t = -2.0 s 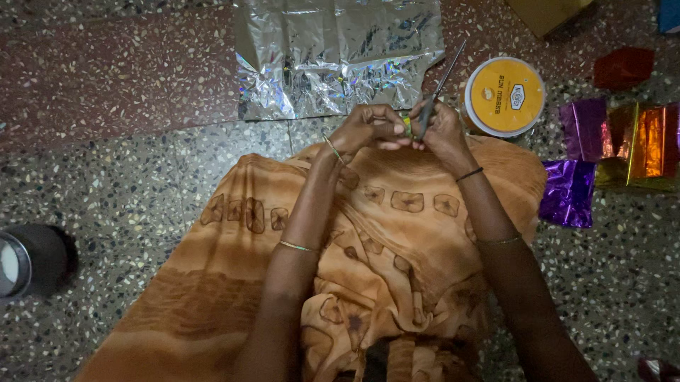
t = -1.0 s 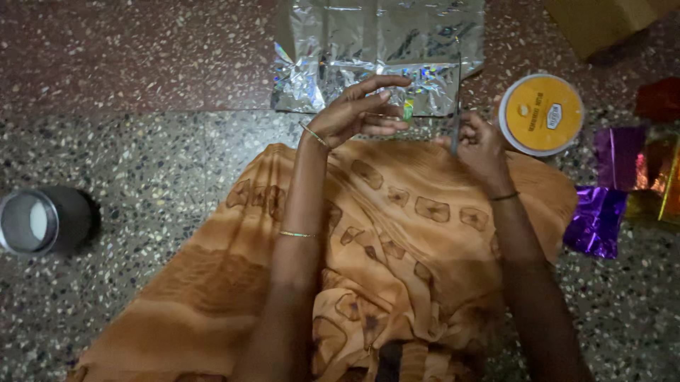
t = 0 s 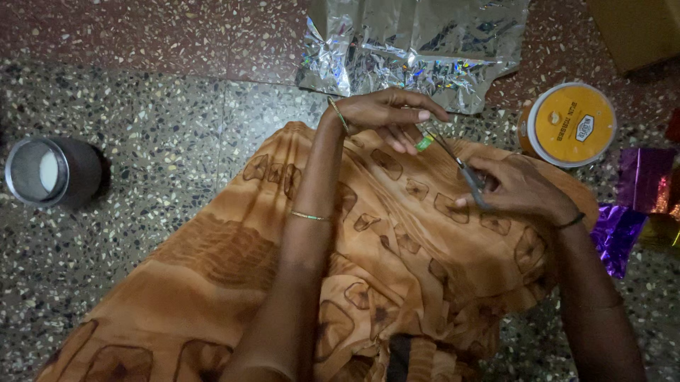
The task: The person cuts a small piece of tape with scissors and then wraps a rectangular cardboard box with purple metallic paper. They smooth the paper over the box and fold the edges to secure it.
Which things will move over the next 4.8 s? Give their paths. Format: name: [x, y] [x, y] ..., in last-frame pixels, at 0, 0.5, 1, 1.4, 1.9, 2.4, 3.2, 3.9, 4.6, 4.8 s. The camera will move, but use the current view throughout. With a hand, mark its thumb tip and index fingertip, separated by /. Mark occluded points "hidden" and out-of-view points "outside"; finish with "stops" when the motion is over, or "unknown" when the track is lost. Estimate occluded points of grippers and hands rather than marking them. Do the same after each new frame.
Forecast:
small green tape roll: [424, 142] [424, 142] [425, 131] [436, 141] [438, 149] [419, 138] [423, 130] hidden hidden hidden
left hand: [428, 115]/[444, 116] [427, 114]/[443, 116] [420, 102]/[437, 96] [437, 115]/[452, 113] [442, 125]/[456, 116] [426, 121]/[433, 100] [412, 134]/[423, 109] [465, 126]/[470, 122] [466, 116]/[470, 120] [488, 121]/[491, 121]
right hand: [453, 205]/[474, 184] [457, 198]/[467, 175] [479, 173]/[480, 155] [466, 125]/[461, 112] [457, 130]/[455, 123] [471, 137]/[469, 126] [545, 138]/[544, 120] [481, 140]/[474, 116] [480, 120]/[473, 109] [495, 118]/[495, 113]

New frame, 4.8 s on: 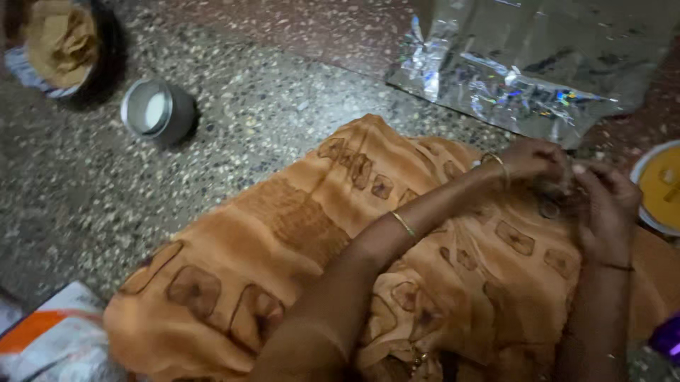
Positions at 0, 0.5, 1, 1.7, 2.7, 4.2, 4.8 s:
left hand: [561, 169]/[565, 169] [533, 177]/[538, 178] [526, 162]/[530, 163] [521, 160]/[528, 161] [521, 156]/[526, 158] [489, 94]/[494, 90] [508, 91]/[512, 85]
right hand: [577, 169]/[577, 163] [570, 179]/[571, 174] [649, 177]/[645, 176] outside/[654, 158] [647, 158]/[654, 155] outside [481, 197]/[476, 174]

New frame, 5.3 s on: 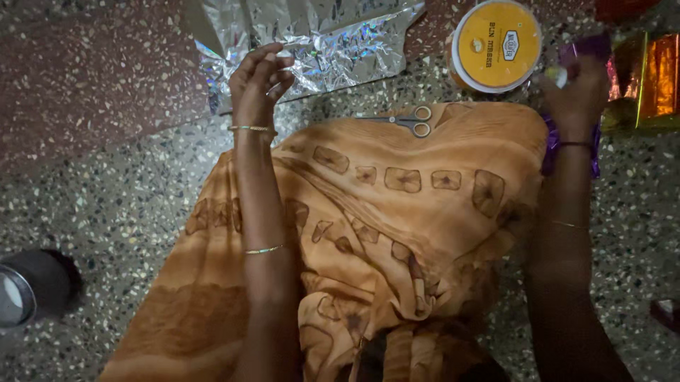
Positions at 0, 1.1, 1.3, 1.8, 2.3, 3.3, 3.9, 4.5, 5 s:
grey-handled scissors: [395, 120] hidden hidden [545, 82] [551, 127] hidden hidden [512, 111] [512, 111]
small green tape roll: [556, 77] [539, 140] [536, 152] stops
left hand: [272, 58]/[278, 50] [257, 253]/[250, 232] [265, 263]/[257, 232] [290, 262]/[280, 229] [311, 265]/[311, 244] [270, 216]/[287, 198] [260, 207]/[268, 198] [253, 205]/[263, 198] [244, 199]/[256, 196]
right hand: [541, 84]/[567, 74] [399, 115]/[398, 115] [399, 113]/[399, 112] [517, 89]/[530, 83] [540, 146]/[546, 147] outside outside [393, 34]/outside [310, 49]/outside

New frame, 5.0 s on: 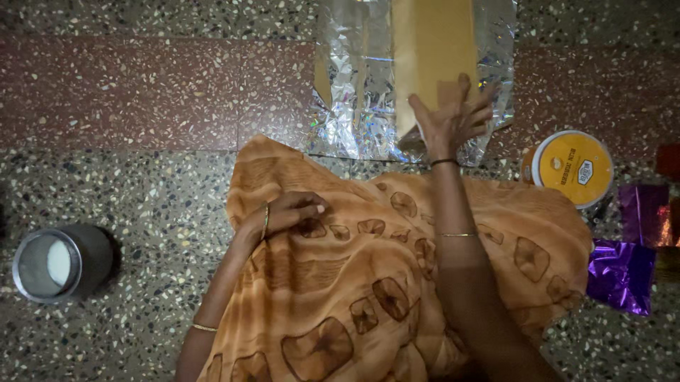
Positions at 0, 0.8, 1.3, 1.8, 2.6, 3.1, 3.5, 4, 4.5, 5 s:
long cardboard box: [436, 58] [430, 59] [430, 59] [430, 59] [430, 59] [430, 59] [425, 64] [437, 66] [460, 53] [420, 36]
silver and purple metallic wrapping sheet: [388, 74] [388, 74] [407, 88] [406, 90] [408, 71] [402, 82] [408, 88] [422, 93] [431, 89] [435, 84]
left hand: [319, 209]/[327, 210] [313, 196]/[319, 191] [293, 125]/[277, 112] [295, 143]/[287, 139] [298, 146]/[312, 152] [324, 162]/[330, 168] [344, 153]/[344, 160] [373, 148]/[339, 99] [408, 160]/[372, 87] [339, 96]/[354, 50]
right hand: [413, 101]/[468, 72] [496, 134]/[499, 127] [482, 158]/[486, 148] [481, 154]/[493, 139] [447, 161]/[454, 148] [481, 139]/[479, 142] [463, 157]/[463, 158] [455, 177]/[453, 179] [458, 172]/[458, 174] [429, 160]/[424, 161]

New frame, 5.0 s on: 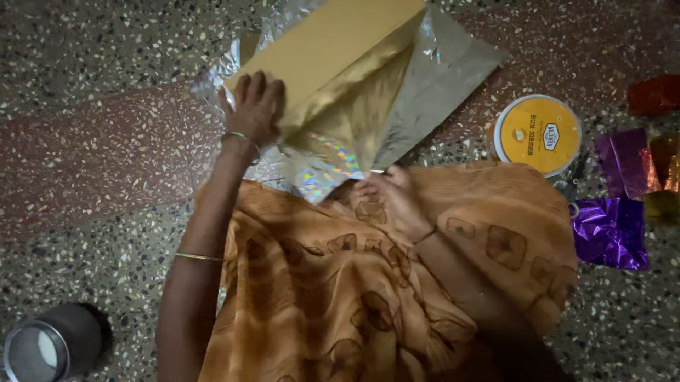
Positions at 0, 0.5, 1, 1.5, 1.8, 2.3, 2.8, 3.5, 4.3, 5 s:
round tub with yellow lid: [537, 136] [537, 136] [537, 136] [566, 108] [562, 130] stops
long cardboard box: [327, 58] [334, 85] [332, 81] [332, 81] [332, 81] [336, 92] [337, 93] [340, 93] [340, 135] [340, 135]
silver and purple metallic wrapping sheet: [356, 98] [352, 114] [351, 114] [351, 114] [342, 123] [355, 141] [351, 131] [346, 142] [340, 132] [337, 129]
left hand: [277, 129]/[277, 83] [287, 145]/[277, 102] [246, 198]/[238, 188] [252, 205]/[252, 194] [260, 204]/[258, 196] [275, 203]/[262, 191] [267, 187]/[245, 173] [268, 193]/[245, 172] [257, 197]/[239, 181] [279, 201]/[277, 201]
right hand: [368, 172]/[366, 173] [325, 204]/[322, 207] [482, 160]/[489, 152] [515, 110]/[534, 87] [424, 126]/[436, 67] [361, 130]/[311, 60] unknown

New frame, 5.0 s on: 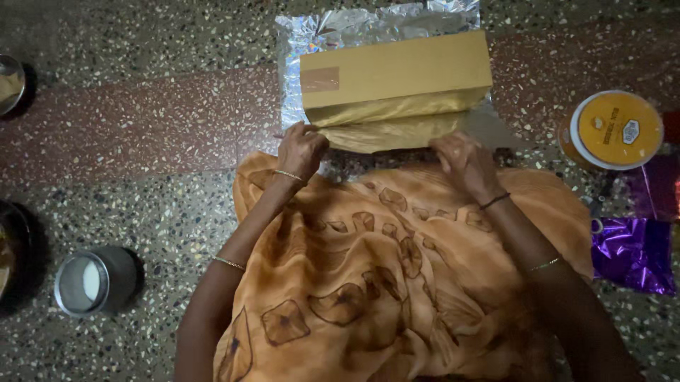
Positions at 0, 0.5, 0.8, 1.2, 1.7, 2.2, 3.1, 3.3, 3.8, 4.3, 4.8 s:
silver and purple metallic wrapping sheet: [391, 85] [385, 85] [381, 96] [384, 98] [385, 105] [385, 104] [399, 104] [398, 109] [387, 103] [385, 103] [407, 104]
left hand: [324, 149]/[323, 148] [314, 167]/[315, 155] [309, 137]/[307, 125] [308, 120]/[303, 118] [310, 120]/[300, 118] [306, 117]/[294, 99] [353, 177]/[358, 128] [353, 180]/[360, 131] [352, 179]/[358, 129] [352, 177]/[356, 127] [358, 179]/[366, 128]
right hand: [441, 149]/[435, 144] [439, 172]/[438, 163] [438, 126]/[436, 120] [431, 104]/[431, 96] [434, 107]/[436, 93] [447, 106]/[450, 89] [451, 109]/[457, 93] [478, 101]/[483, 84] [450, 141]/[468, 109] [422, 152]/[437, 108] [430, 157]/[447, 111]

